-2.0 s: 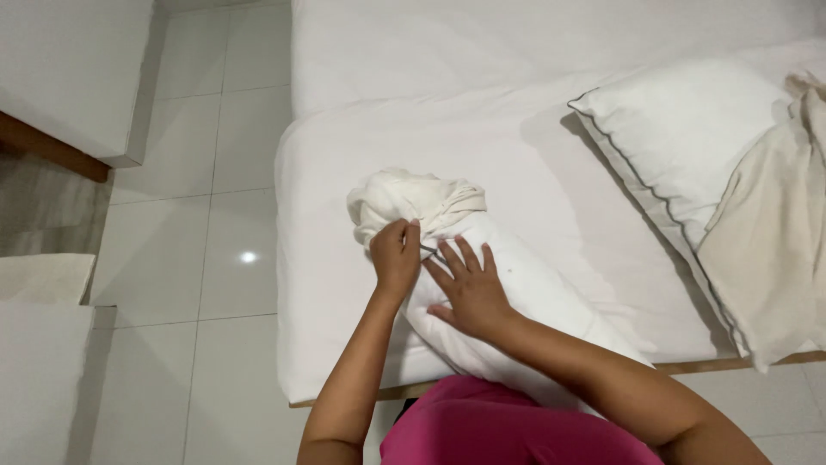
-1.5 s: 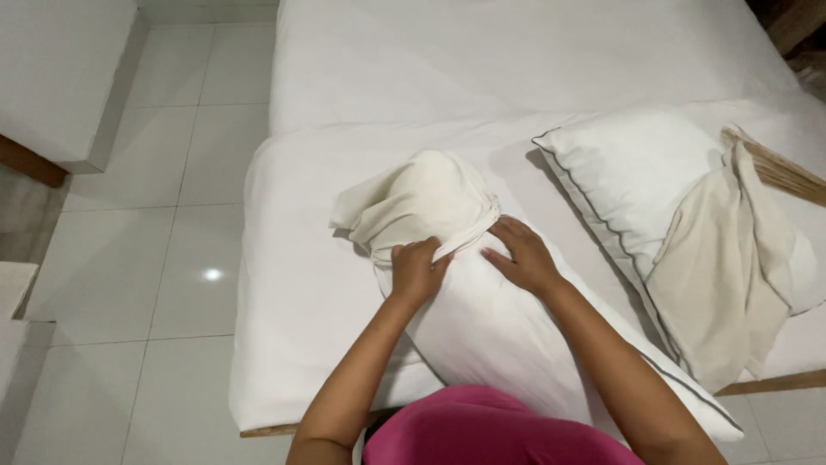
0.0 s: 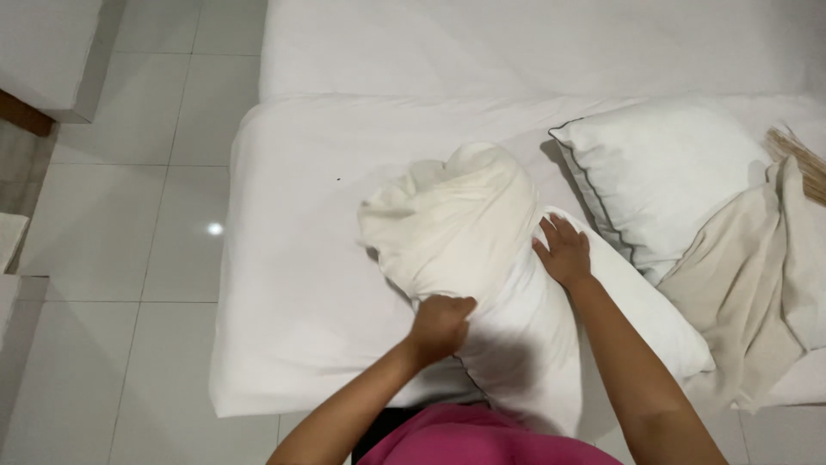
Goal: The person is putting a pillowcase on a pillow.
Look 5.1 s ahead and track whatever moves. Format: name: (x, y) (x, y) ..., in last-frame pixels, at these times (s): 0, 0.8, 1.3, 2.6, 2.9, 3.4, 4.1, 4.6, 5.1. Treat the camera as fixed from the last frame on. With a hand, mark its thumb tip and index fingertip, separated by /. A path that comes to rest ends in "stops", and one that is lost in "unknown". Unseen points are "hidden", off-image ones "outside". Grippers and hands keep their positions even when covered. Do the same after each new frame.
white pillow with gray piping: (529, 291) (533, 310) (541, 305) (552, 360) (537, 303) (527, 305) (516, 342) (473, 342) (476, 344)
cream pillowcase: (448, 226) (427, 218) (419, 197) (374, 234) (339, 237) (339, 230) (337, 241) (322, 254) (358, 261)
left hand: (457, 317)/(465, 312) (392, 287)/(384, 275) (410, 237)/(406, 226) (445, 251)/(436, 249) (403, 215)/(394, 209) (385, 236)/(385, 228) (390, 242)/(377, 224) (374, 238)/(375, 226) (417, 279)/(415, 271)
right hand: (532, 244)/(542, 220) (447, 346)/(428, 312) (498, 280)/(499, 248) (533, 293)/(514, 278) (474, 232)/(456, 206) (405, 278)/(398, 230) (451, 259)/(444, 221) (430, 302)/(401, 259) (426, 272)/(420, 246)

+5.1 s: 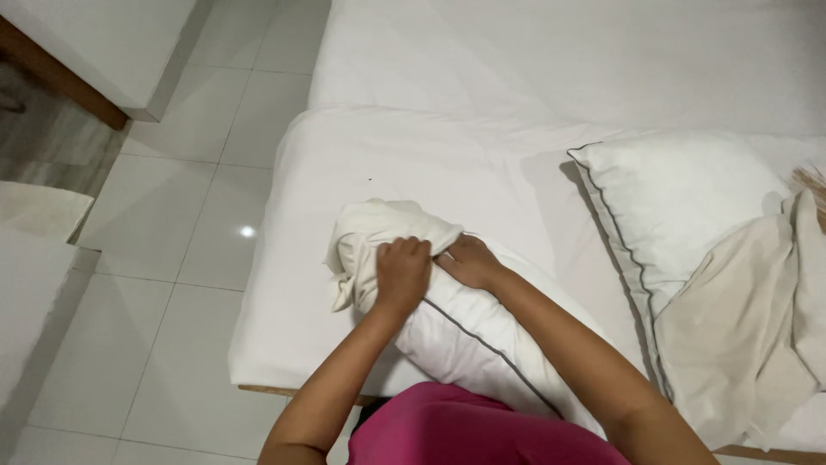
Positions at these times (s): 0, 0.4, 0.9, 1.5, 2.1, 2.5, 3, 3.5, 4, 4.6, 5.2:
white pillow with gray piping: (478, 329) (493, 306) (503, 305) (506, 282) (517, 275) (524, 289) (563, 256) (567, 238) (540, 232) (550, 246) (544, 245)
cream pillowcase: (378, 239) (368, 236) (395, 223) (407, 191) (418, 194) (430, 212) (422, 194) (437, 198) (410, 213) (417, 222) (423, 230)
left hand: (429, 261)/(428, 253) (392, 258)/(386, 248) (452, 245)/(454, 234) (438, 230)/(437, 227) (438, 230)/(406, 211) (498, 265)/(496, 267) (464, 274)/(437, 230) (459, 269)/(453, 256) (464, 260)/(454, 262) (449, 279)/(433, 251) (477, 327)/(479, 322)
right hand: (438, 260)/(436, 239) (416, 342)/(407, 287) (460, 261)/(468, 225) (476, 222)/(490, 175) (489, 211)/(502, 174) (496, 213)/(506, 180) (516, 193)/(530, 179) (486, 264)/(510, 227) (483, 264)/(495, 230) (483, 281)/(491, 249) (482, 296)/(492, 267)

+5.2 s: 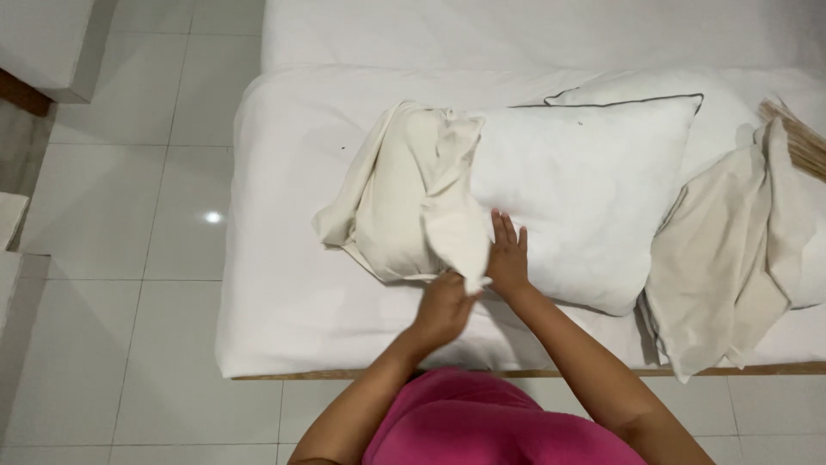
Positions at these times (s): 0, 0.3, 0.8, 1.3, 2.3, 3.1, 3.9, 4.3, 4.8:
white pillow with gray piping: (536, 200) (528, 207) (526, 215) (533, 233) (707, 417) (609, 358) (606, 329) (587, 319) (578, 285)
cream pillowcase: (410, 196) (415, 217) (408, 229) (417, 237) (675, 158) (602, 197) (611, 176) (627, 170) (681, 163)
left hand: (477, 290)/(477, 285) (508, 311)/(498, 300) (459, 209)/(452, 206) (461, 232)/(454, 233) (701, 219)/(686, 201) (580, 233)/(586, 205) (587, 209)/(602, 196) (606, 208)/(624, 205) (651, 187)/(665, 184)
right hand: (474, 258)/(482, 228) (487, 255)/(488, 227) (501, 161)/(515, 128) (510, 192)/(533, 190) (734, 348)/(695, 379) (605, 350)/(620, 351) (584, 316)/(658, 318) (585, 335)/(609, 344) (599, 262)/(599, 282)

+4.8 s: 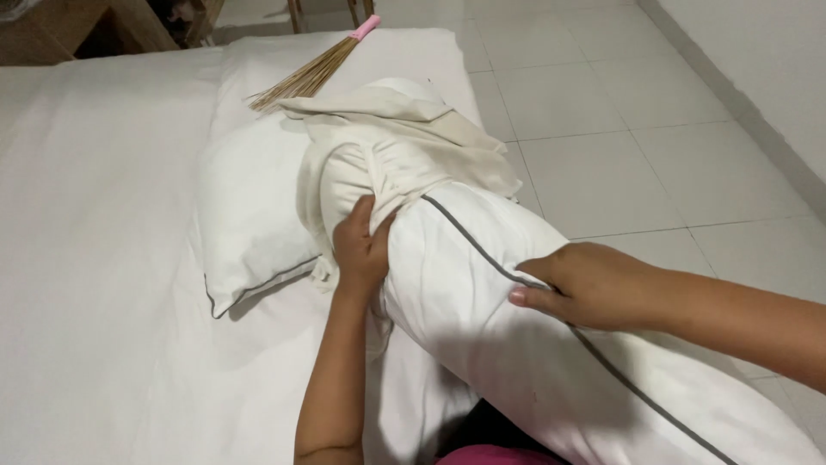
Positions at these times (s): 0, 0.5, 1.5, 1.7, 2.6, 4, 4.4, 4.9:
white pillow with gray piping: (529, 310) (480, 287) (500, 306) (501, 328) (493, 362) (546, 315) (547, 309) (537, 319)
cream pillowcase: (361, 187) (353, 199) (371, 249) (358, 256) (331, 311) (385, 241) (389, 237) (395, 246)
left hand: (387, 217)/(385, 204) (396, 241)/(379, 217) (453, 291)/(450, 281) (412, 303)/(406, 297) (429, 334)/(414, 339) (456, 219)/(454, 210) (487, 192)/(486, 196) (503, 238)/(491, 251)
right hand: (510, 291)/(520, 284) (423, 285)/(408, 241) (418, 277)/(426, 236) (447, 315)/(419, 278) (466, 344)/(443, 308) (495, 326)/(520, 334) (489, 330)/(509, 330) (502, 250)/(510, 218)

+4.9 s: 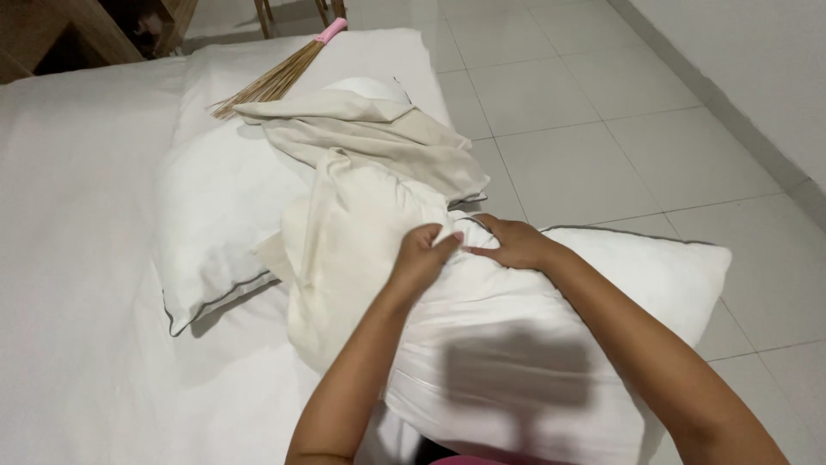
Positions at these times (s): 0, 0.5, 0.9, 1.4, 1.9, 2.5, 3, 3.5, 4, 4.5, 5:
white pillow with gray piping: (503, 316) (509, 326) (500, 321) (499, 308) (506, 315) (500, 314) (487, 312) (493, 308) (504, 307) (497, 304) (502, 316)
cream pillowcase: (355, 252) (375, 250) (379, 255) (373, 263) (424, 255) (418, 246) (409, 245) (406, 250) (410, 256) (406, 250) (404, 253)
left hand: (464, 237)/(453, 250) (518, 235)/(503, 239) (457, 309)/(445, 313) (454, 343)/(450, 356) (394, 295)/(366, 278) (455, 297)/(456, 294) (341, 304)/(336, 294) (349, 345)/(351, 343) (400, 359)/(398, 361) (382, 301)/(379, 310) (420, 272)/(403, 279)
right hand: (466, 248)/(473, 216) (486, 271)/(479, 258) (497, 240)/(494, 226) (451, 327)/(449, 310) (559, 315)/(571, 313) (463, 294)/(449, 268) (436, 270)/(441, 234) (424, 285)/(428, 239) (420, 277)/(421, 240) (414, 281)/(420, 253) (421, 294)/(421, 277)

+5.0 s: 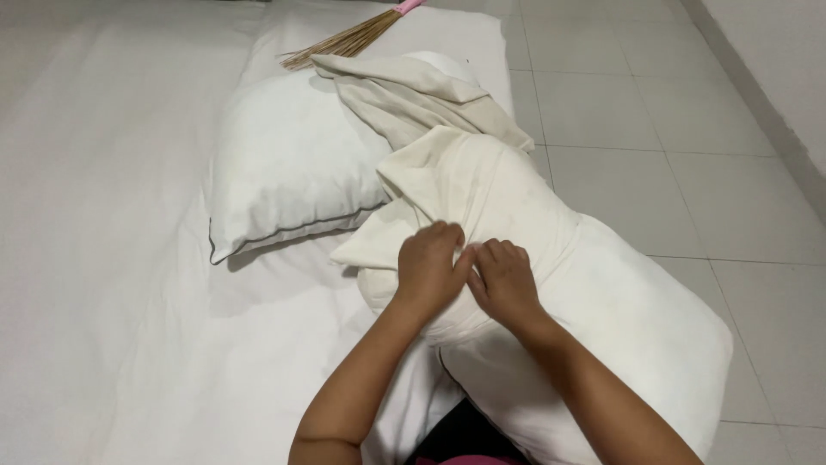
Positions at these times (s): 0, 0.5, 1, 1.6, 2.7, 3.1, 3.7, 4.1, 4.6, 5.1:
white pillow with gray piping: (549, 310) (550, 312) (545, 316) (555, 332) (605, 307) (547, 330) (507, 351) (509, 341) (519, 344) (519, 346)
cream pillowcase: (462, 226) (460, 224) (449, 245) (433, 264) (495, 211) (442, 230) (411, 258) (414, 254) (423, 254) (448, 261)
left hand: (476, 248)/(457, 250) (519, 238)/(516, 238) (460, 269)/(451, 281) (446, 200)/(438, 205) (491, 187)/(471, 209) (420, 219)/(398, 212) (366, 246)/(365, 249) (374, 257)/(370, 262) (386, 249)/(383, 254) (388, 228)/(367, 228)
right hand: (468, 271)/(472, 254) (466, 296)/(469, 288) (538, 211)/(552, 213) (502, 268)/(529, 231) (554, 269)/(564, 268) (501, 304)/(489, 274) (461, 303)/(454, 293) (460, 280)/(462, 251) (516, 268)/(530, 283) (520, 345)/(535, 342)

